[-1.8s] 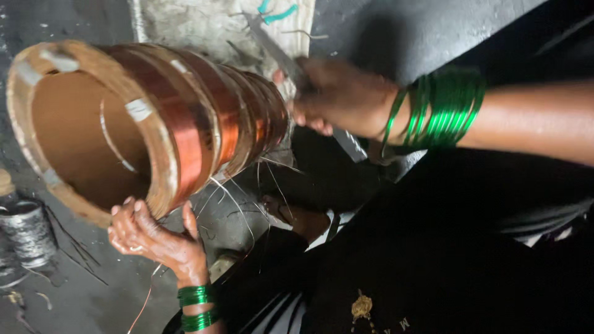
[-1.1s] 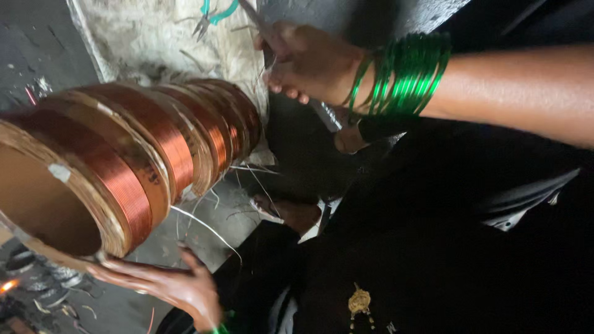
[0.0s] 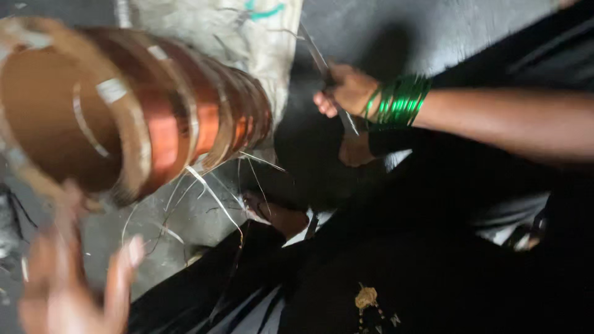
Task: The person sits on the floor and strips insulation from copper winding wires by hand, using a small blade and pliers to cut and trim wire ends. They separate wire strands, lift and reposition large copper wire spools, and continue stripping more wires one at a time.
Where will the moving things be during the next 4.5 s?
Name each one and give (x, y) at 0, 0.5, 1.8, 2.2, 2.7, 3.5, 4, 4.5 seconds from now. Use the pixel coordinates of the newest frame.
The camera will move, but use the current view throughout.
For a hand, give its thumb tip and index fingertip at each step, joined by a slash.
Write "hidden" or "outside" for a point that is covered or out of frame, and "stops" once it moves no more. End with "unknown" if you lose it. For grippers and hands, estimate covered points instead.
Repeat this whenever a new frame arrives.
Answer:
small steel knife blade: (322, 67) (324, 71) (321, 98) (303, 95) (283, 97) (243, 100) (220, 84) (225, 81)
left hand: (151, 245)/(92, 203) (212, 158)/(176, 151) (188, 166)/(175, 161) (136, 181)/(148, 171) (53, 211)/(82, 202) (35, 217)/(41, 200) (72, 202)/(104, 186) (103, 194)/(136, 180)
right hand: (326, 94)/(313, 77) (315, 83)/(316, 79) (314, 104)/(311, 101) (305, 102)/(301, 99) (262, 116)/(260, 120) (248, 114)/(238, 92) (250, 110)/(227, 85) (261, 99)/(237, 81)

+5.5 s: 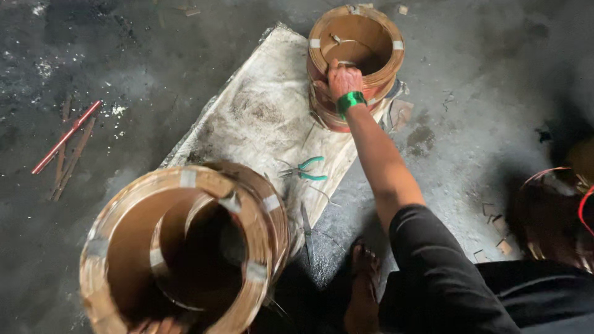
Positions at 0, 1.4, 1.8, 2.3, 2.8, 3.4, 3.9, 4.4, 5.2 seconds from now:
copper wire coil with thick white-wrapped leads: (355, 54) (263, 163) (214, 174) (179, 214) (186, 215) (168, 231) (169, 213) (156, 225) outside
right hand: (307, 81)/(333, 61) (385, 28)/(340, 72) (339, 67)/(309, 108) (308, 79)/(262, 101) (304, 77)/(260, 103) (292, 75)/(251, 92) (283, 69)/(244, 92) (277, 78)/(236, 89) (231, 223)/(227, 182)

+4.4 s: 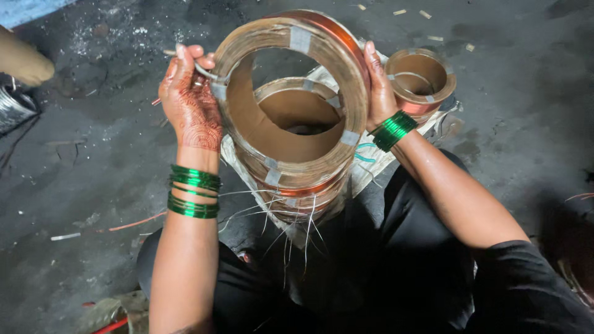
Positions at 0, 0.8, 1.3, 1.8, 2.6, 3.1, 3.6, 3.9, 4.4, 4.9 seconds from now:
copper wire coil with thick white-wrapped leads: (291, 100) (275, 107) (265, 95) (262, 114) (257, 113) (254, 123) (248, 120) (245, 122) (264, 123) (287, 130)
left hand: (177, 52)/(194, 56) (164, 65)/(246, 74) (158, 90)/(205, 73) (178, 96)/(199, 80) (160, 108)/(200, 104) (155, 141)/(199, 143) (133, 132)/(183, 138) (129, 135)/(181, 143) (170, 138)/(214, 126) (232, 160)/(250, 115)
right hand: (375, 47)/(338, 55) (325, 125)/(322, 108) (293, 188)/(297, 165) (277, 193)/(286, 166) (275, 198)/(275, 167) (289, 205)/(280, 177) (326, 160)/(319, 158) (326, 163)/(320, 158) (327, 157)/(319, 137) (336, 124)/(307, 125)

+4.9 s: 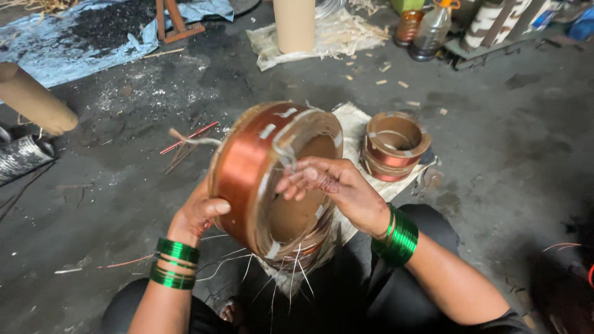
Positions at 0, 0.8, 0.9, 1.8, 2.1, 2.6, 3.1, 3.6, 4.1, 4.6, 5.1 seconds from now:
copper wire coil with thick white-wrapped leads: (276, 178) (289, 175) (290, 162) (304, 141) (311, 135) (313, 136) (309, 132) (287, 143) (272, 145) (270, 145) (275, 149)
left hand: (225, 204)/(245, 165) (267, 144)/(274, 163) (270, 132)/(275, 153) (276, 114)/(284, 129) (288, 109)/(296, 121) (299, 120)/(301, 114) (315, 170)/(284, 123) (294, 184)/(258, 131) (288, 192)/(228, 144) (283, 194)/(229, 145) (271, 194)/(231, 144)
right hand: (315, 174)/(292, 175) (346, 137)/(334, 148) (346, 111)/(333, 127) (343, 145)/(346, 145) (326, 176)/(332, 144) (328, 173)/(334, 146) (319, 177)/(325, 152) (300, 193)/(309, 159) (291, 197)/(303, 160) stops

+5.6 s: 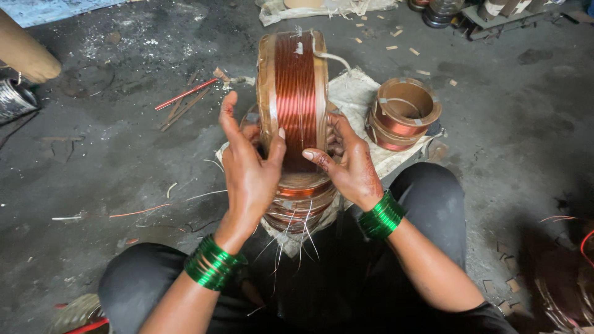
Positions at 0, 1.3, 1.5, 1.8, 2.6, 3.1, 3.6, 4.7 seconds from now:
copper wire coil with thick white-wrapped leads: (293, 100) (304, 116) (285, 114) (276, 97) (277, 104) (277, 103) (269, 106) (278, 96)
left hand: (281, 136)/(239, 97) (268, 63)/(293, 59) (248, 70)/(289, 56) (232, 59)/(279, 45) (301, 167)/(304, 107) (282, 144)/(282, 112) (274, 137)/(279, 104) (284, 127)/(286, 99)
right hand: (304, 155)/(318, 118) (323, 210)/(344, 158) (328, 211)/(341, 189) (343, 173)/(333, 147) (358, 131)/(349, 137) (348, 187)/(338, 194) (335, 183)/(327, 182) (338, 152)/(346, 144)

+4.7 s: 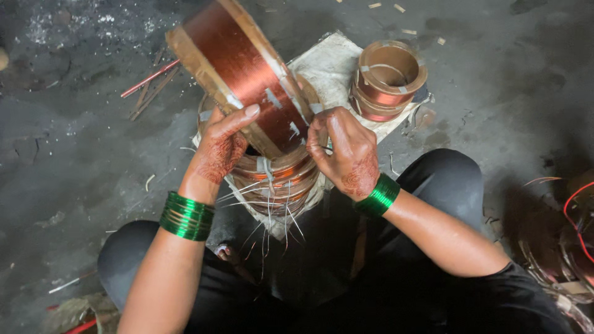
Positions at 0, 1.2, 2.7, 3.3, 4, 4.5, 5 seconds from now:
small steel knife blade: hidden hidden (369, 77) (333, 97) (344, 78) (346, 90) (350, 91)
copper wire coil with thick white-wrapped leads: (241, 76) (248, 81) (248, 81) (253, 86) (266, 92) (272, 91) (263, 88)
left hand: (252, 110)/(253, 77) (284, 138)/(283, 80) (210, 51)/(259, 41) (225, 61)/(268, 50) (244, 68)/(264, 61) (251, 74)/(267, 58) (282, 91)/(201, 41)
right hand: (313, 133)/(320, 125) (314, 200)/(318, 197) (371, 94)/(363, 89) (359, 110)/(348, 88) (387, 83)/(373, 78) (378, 97)/(356, 90) (381, 93)/(363, 89)

